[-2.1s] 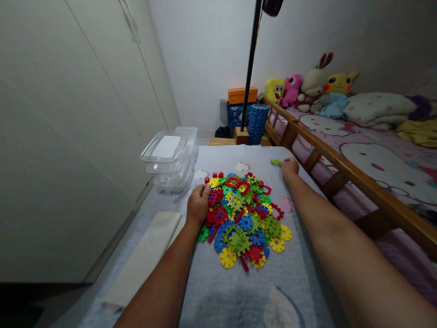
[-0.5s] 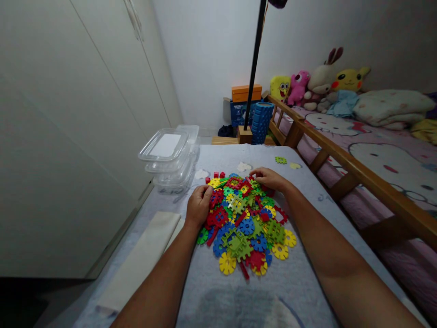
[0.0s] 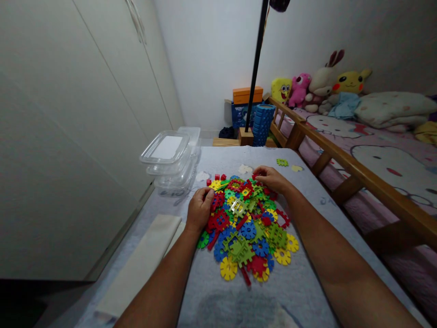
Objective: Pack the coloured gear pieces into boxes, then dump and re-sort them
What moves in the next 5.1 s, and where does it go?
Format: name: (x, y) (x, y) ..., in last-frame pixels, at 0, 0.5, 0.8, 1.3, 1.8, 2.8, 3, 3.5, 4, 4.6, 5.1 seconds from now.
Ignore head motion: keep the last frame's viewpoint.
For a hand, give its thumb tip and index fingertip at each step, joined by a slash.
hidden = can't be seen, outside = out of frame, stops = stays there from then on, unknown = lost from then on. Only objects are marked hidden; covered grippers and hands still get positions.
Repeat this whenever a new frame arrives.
small red cube: (255, 177) (250, 163) (248, 162) (245, 161) stops
small red cube: hidden hidden hidden hidden hidden (257, 182) (258, 178) (253, 162) (247, 162) stops
small red cube: hidden hidden hidden hidden hidden hidden hidden hidden hidden (260, 177) (254, 166)
left hand: (212, 191)/(214, 192) (212, 191)/(214, 193) (212, 190)/(214, 193) (211, 190)/(213, 191) (204, 186)/(208, 183) (210, 188)/(214, 190) stops
right hand: (255, 179)/(253, 175) (251, 163)/(250, 161) (250, 167)/(246, 164) (245, 165)/(240, 161) (225, 187)/(219, 191) (257, 187)/(256, 186) (258, 182)/(255, 179) (255, 167)/(251, 163) (258, 174)/(257, 172) (260, 179)/(260, 178) (255, 169)/(254, 168)

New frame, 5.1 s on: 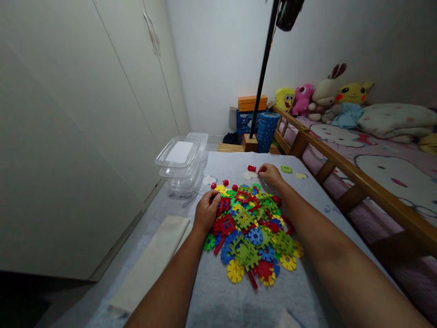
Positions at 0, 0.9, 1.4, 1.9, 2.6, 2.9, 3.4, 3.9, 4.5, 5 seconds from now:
small red cube: hidden hidden (256, 189) (261, 178) (255, 171) stops
small red cube: hidden hidden hidden hidden hidden hidden (275, 192) (263, 173) (256, 167) (256, 167)
right hand: (260, 175)/(259, 174) (261, 179)/(258, 177) (255, 192)/(253, 191) (259, 177)/(260, 174) (257, 173)/(258, 170) (267, 178)/(266, 176) (275, 198)/(273, 195) (264, 176)/(263, 174) (257, 170)/(256, 162) (257, 191)/(253, 188)

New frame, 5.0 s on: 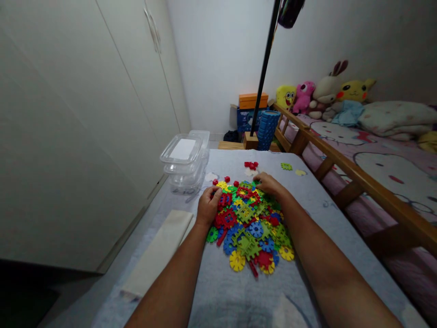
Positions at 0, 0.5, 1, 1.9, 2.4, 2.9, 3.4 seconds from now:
green round gear: (257, 181) (266, 185) (269, 185) (267, 187) (270, 186) (304, 192) (302, 197)
right hand: (258, 188)/(254, 184) (267, 184)/(267, 182) (270, 183)/(271, 181) (272, 189)/(266, 184) (271, 188)/(272, 186) (306, 190)/(309, 188) (304, 195)/(304, 195)

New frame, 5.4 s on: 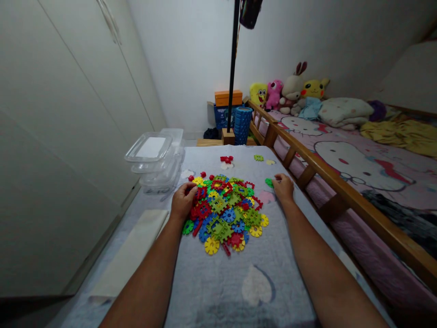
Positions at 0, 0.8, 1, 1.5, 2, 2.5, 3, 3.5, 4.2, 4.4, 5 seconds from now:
green round gear: (269, 182) (263, 173) stops
green round gear: hidden hidden hidden (251, 189) (258, 188) (264, 175) stops
red toothed ring: hidden (249, 186) (249, 186) (249, 186) (249, 186) (249, 186) (250, 186) (254, 181) (231, 159) (227, 159) (227, 159)
right hand: (273, 180)/(274, 178) (266, 177)/(263, 174) (264, 180)/(262, 177) (251, 195)/(246, 187) (259, 188)/(258, 185) (265, 174)/(266, 175) (252, 186)/(251, 184) (257, 180)/(259, 180) (237, 163)/(237, 162) (232, 165)/(231, 163) (238, 171)/(236, 169)

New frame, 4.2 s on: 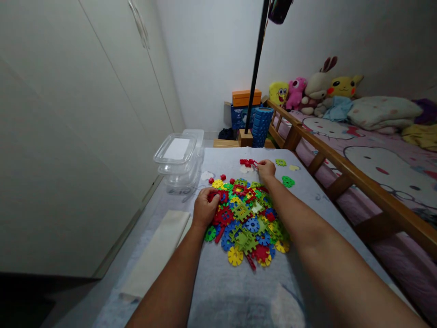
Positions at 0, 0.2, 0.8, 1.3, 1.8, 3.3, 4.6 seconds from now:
lime green toothed piece: hidden hidden hidden (251, 184) (262, 181) hidden (284, 162)
left hand: (218, 196)/(218, 193) (217, 195)/(218, 193) (217, 196)/(218, 194) (217, 195)/(217, 193) (217, 196)/(217, 193) (218, 196)/(218, 193) (202, 186)/(203, 182)
right hand: (257, 167)/(258, 165) (252, 168)/(251, 166) (259, 176)/(257, 174) (250, 188)/(245, 183) (261, 185)/(258, 179) unknown

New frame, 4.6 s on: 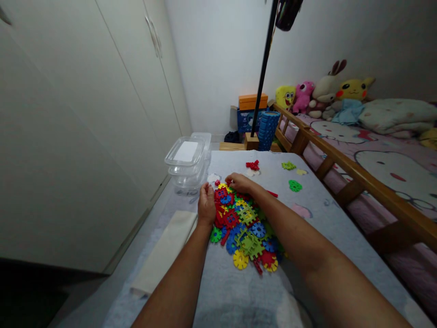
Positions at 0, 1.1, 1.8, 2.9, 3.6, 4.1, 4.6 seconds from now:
small red cube: (228, 180) (262, 168) (260, 165) stops
red stick piece: (272, 194) (272, 194) (272, 194) (284, 177) (290, 172) (293, 169) (288, 170)
left hand: (210, 187)/(210, 183) (217, 187)/(218, 184) (218, 188)/(219, 184) (219, 188)/(219, 185) (220, 189)/(221, 188) stops
right hand: (231, 187)/(226, 185) (261, 171)/(261, 168) (259, 169)/(258, 164) (286, 181)/(286, 181) unknown

